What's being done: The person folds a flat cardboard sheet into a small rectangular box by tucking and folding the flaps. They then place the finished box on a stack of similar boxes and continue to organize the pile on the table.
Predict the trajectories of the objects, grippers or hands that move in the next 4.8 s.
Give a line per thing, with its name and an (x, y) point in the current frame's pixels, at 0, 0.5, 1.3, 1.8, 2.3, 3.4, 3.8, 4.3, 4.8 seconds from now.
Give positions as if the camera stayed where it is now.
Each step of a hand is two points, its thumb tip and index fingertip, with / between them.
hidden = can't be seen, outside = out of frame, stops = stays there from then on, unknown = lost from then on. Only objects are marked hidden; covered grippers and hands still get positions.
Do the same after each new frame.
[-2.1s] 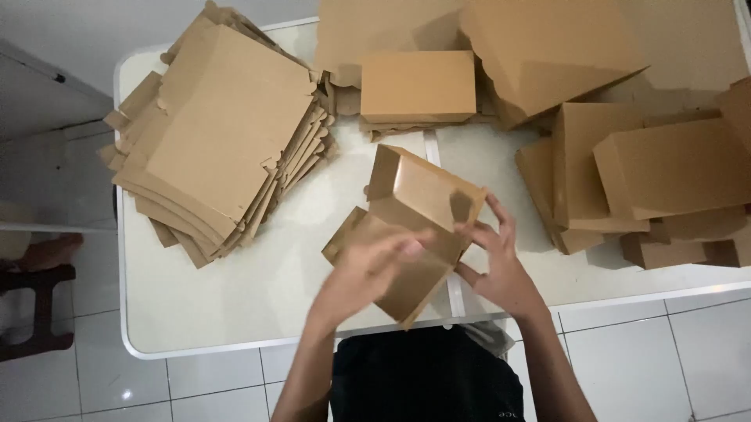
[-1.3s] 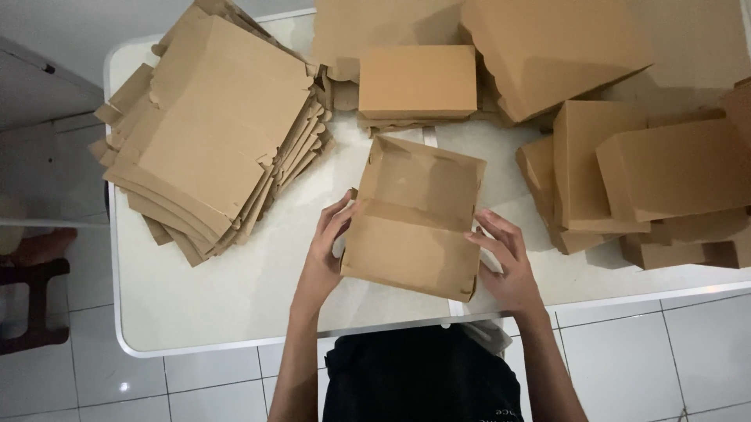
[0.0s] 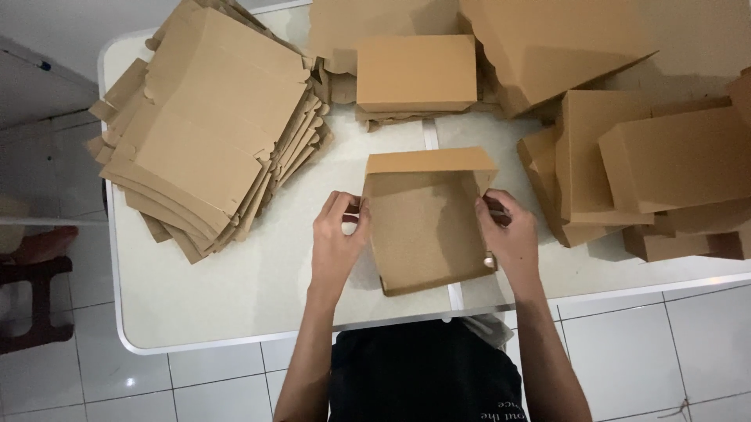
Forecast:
small brown cardboard box: (429, 220) (428, 218) (418, 247) (420, 259) (436, 240) (415, 173) (390, 191) (399, 207) (406, 215)
left hand: (365, 208)/(365, 210) (361, 204)/(360, 207) (385, 217)/(380, 223) (395, 222)/(388, 231) (396, 229)/(396, 222) (427, 249)/(428, 242) (430, 243)/(434, 233) (432, 243)/(429, 231) (433, 248)/(433, 237)
right hand: (478, 200)/(478, 200) (488, 192)/(481, 193) (467, 252)/(462, 219) (470, 243)/(451, 229) (530, 257)/(486, 200) (437, 233)/(454, 184) (418, 254)/(445, 190) (433, 249)/(451, 197) (440, 240)/(458, 190)

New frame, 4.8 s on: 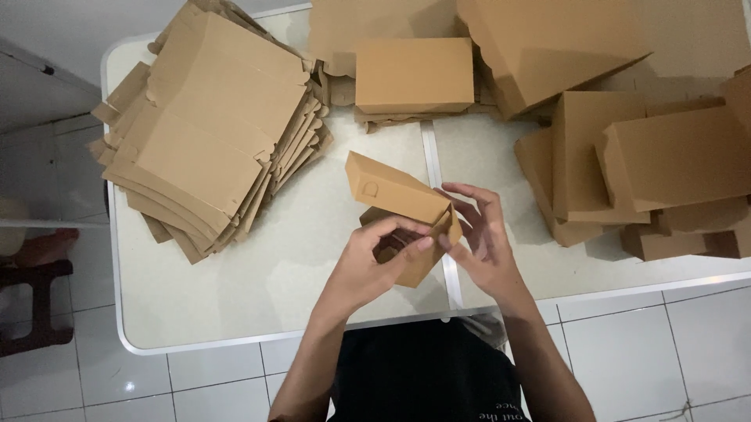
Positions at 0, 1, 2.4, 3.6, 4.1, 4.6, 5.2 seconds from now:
small brown cardboard box: (405, 213) (415, 227) (416, 216) (411, 214) (410, 219) (412, 221) (416, 217)
left hand: (431, 245)/(432, 235) (443, 257)/(442, 242) (435, 242)/(432, 229) (428, 230)/(429, 221) (450, 251)/(441, 240) (458, 245)/(452, 252) (446, 245)/(422, 206)
right hand: (439, 239)/(456, 189) (448, 253)/(457, 196) (458, 234)/(450, 219) (465, 240)/(441, 240) (443, 247)/(450, 194) (456, 225)/(468, 189) (454, 226)/(482, 190)

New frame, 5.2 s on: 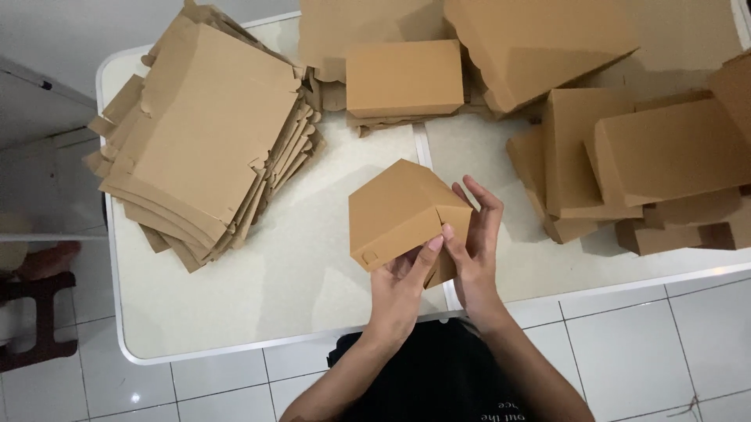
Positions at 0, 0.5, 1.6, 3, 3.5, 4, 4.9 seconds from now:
small brown cardboard box: (407, 217) (406, 211) (409, 217) (404, 194) (398, 197) (402, 205) (434, 215)
left hand: (437, 243)/(413, 206) (441, 240)/(421, 209) (467, 259)/(458, 212) (373, 248)/(349, 213) (364, 221)/(347, 185) (367, 219)/(353, 195) (404, 250)/(403, 242)
right hand: (444, 224)/(471, 187) (433, 235)/(465, 192) (441, 279)/(472, 205) (447, 228)/(475, 172) (446, 202)/(459, 156) (430, 177)/(435, 152) (432, 161)/(422, 151)

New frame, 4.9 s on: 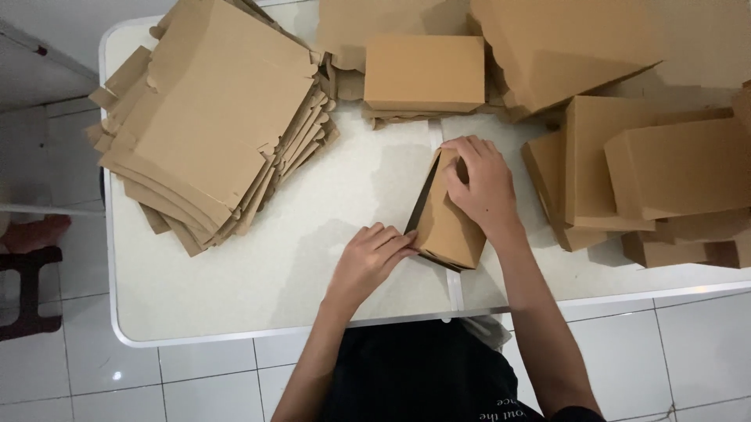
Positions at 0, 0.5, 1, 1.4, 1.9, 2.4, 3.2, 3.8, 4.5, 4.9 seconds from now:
small brown cardboard box: (448, 217) (452, 217) (451, 217) (455, 215) (458, 216) (458, 216) (472, 207) (471, 203) (456, 212) (443, 219)
left hand: (415, 250)/(414, 242) (407, 241)/(413, 240) (412, 252)/(412, 249) (417, 251)/(416, 246) (418, 252)/(415, 248) (416, 253)/(417, 248) (412, 247)/(418, 248) (414, 249)/(418, 223) (447, 222)/(421, 191) (440, 243)/(399, 178)
right hand: (450, 162)/(441, 150) (457, 153)/(447, 150) (452, 159)/(451, 152) (457, 156)/(458, 152) (460, 158)/(458, 153) (457, 153)/(454, 154) (426, 257)/(425, 249) (416, 252)/(416, 227) (450, 223)/(499, 180) (439, 251)/(471, 195)

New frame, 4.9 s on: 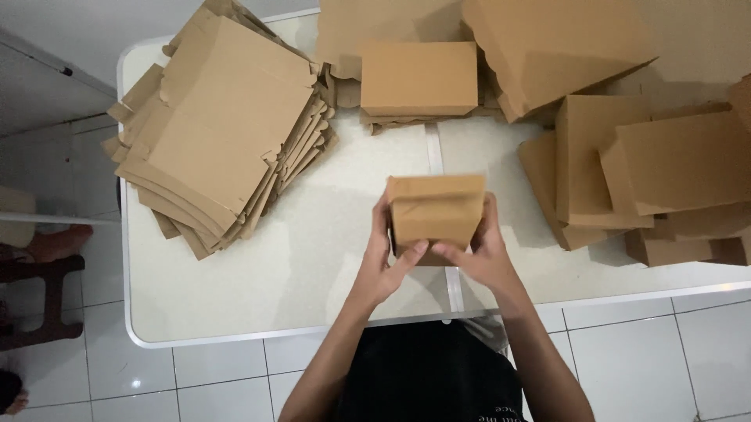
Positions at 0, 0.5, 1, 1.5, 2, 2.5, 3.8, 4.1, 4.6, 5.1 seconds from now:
small brown cardboard box: (437, 218) (434, 238) (434, 237) (434, 239) (444, 233) (442, 237) (475, 229) (457, 216) (457, 202) (459, 205)
left hand: (432, 240)/(392, 178) (409, 235)/(423, 238) (395, 262)/(411, 223) (402, 239)/(413, 220) (412, 218)/(430, 221) (408, 229)/(425, 228) (439, 266)/(437, 228) (417, 248)/(439, 252) (429, 289)/(452, 272) (421, 248)/(408, 200)
right hand: (435, 250)/(465, 194) (433, 238)/(436, 232) (419, 256)/(453, 217) (424, 262)/(458, 221) (477, 220)/(461, 221) (474, 227)/(455, 225) (545, 189)/(527, 193) (552, 184)/(490, 169) (496, 201)/(490, 178) (451, 201)/(462, 181)

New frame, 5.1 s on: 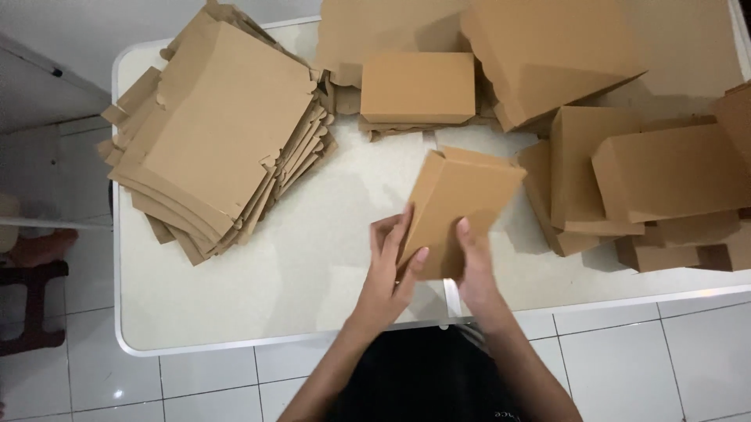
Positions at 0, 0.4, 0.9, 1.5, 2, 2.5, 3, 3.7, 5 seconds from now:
small brown cardboard box: (458, 211) (406, 199) (434, 215) (460, 220) (449, 220) (419, 235) (433, 241) (432, 233) (484, 223)
left hand: (421, 252)/(408, 206) (389, 234)/(322, 182) (356, 241)/(341, 198) (390, 238)/(359, 192) (422, 249)/(399, 239) (394, 221)/(351, 180) (376, 206)/(378, 217) (373, 210)/(378, 221) (439, 233)/(423, 188)
right hand: (450, 207)/(460, 187) (436, 224)/(458, 192) (468, 250)/(486, 208) (473, 265)/(528, 201) (494, 246)/(481, 196) (450, 248)/(450, 214) (503, 272)/(478, 225) (494, 247)/(490, 208) (483, 269)/(473, 258)

